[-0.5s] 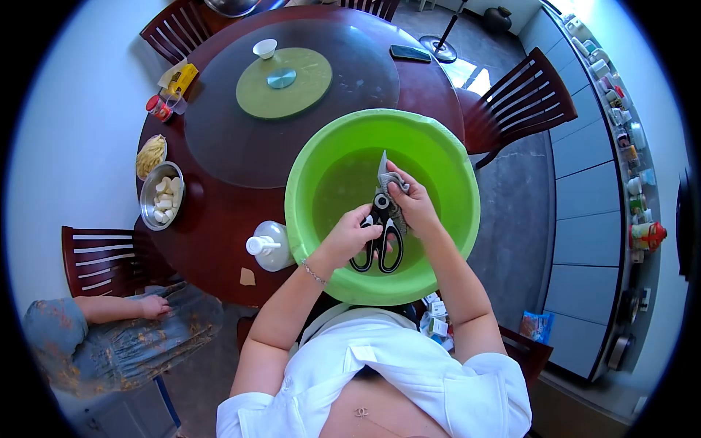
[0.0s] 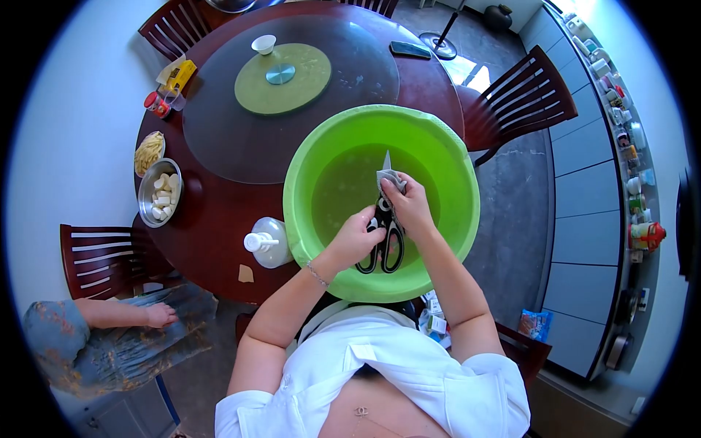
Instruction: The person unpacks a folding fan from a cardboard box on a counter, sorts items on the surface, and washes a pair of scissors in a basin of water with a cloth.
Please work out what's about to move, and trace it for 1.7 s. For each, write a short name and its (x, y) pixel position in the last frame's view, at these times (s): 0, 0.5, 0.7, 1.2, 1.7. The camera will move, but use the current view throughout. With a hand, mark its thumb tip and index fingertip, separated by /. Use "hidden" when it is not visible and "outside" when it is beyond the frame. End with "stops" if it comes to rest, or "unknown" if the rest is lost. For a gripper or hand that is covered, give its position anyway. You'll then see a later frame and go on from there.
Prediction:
gray cleaning cloth: (391, 184) (394, 187) (388, 187) (400, 200) (390, 195)
right hand: (382, 183)/(380, 175) (383, 190)/(380, 176) (381, 189)/(379, 180) (403, 178)/(386, 181) (383, 190)/(380, 181)

